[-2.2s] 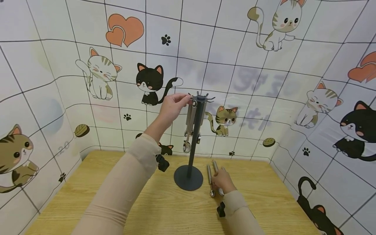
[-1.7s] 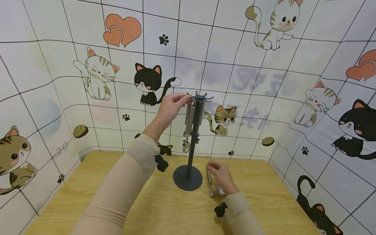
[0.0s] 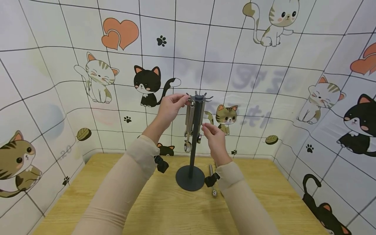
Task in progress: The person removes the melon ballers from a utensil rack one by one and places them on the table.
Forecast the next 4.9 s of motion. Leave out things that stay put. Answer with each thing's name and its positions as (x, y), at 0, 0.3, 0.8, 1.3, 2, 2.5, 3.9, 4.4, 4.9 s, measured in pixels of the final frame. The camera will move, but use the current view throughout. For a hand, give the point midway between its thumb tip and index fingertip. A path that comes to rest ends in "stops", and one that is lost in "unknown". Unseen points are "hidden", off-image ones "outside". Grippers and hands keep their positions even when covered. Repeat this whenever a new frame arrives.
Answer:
large steel melon baller: (201, 120) (202, 121) (202, 121) (202, 121) (204, 121) (206, 121) (221, 144) (225, 153) (232, 165)
right hand: (206, 126) (203, 125) (203, 125) (203, 123) (205, 121) (207, 118) (224, 141) (227, 148) (232, 161)

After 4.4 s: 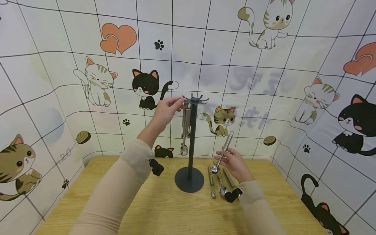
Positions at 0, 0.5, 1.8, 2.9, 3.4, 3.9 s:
large steel melon baller: (223, 153) (229, 166) (243, 182) stops
right hand: (225, 149) (230, 162) (244, 179) stops

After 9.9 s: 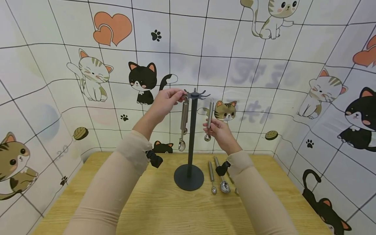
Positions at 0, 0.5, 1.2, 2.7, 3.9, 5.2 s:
small steel melon baller: (209, 121) (212, 122) (219, 130) (238, 157) (253, 178) hidden
right hand: (210, 121) (212, 123) (221, 130) (241, 157) (254, 178) unknown

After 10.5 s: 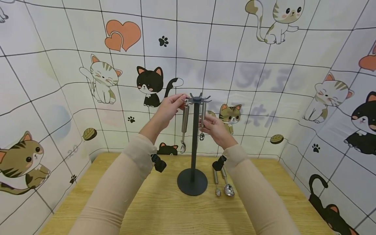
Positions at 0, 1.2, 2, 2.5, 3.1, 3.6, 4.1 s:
small fluted steel melon baller: (203, 121) (209, 130) (217, 137) (225, 140) (235, 148) (246, 155) (254, 163)
right hand: (204, 118) (211, 127) (218, 134) (226, 138) (236, 146) (246, 153) (255, 160)

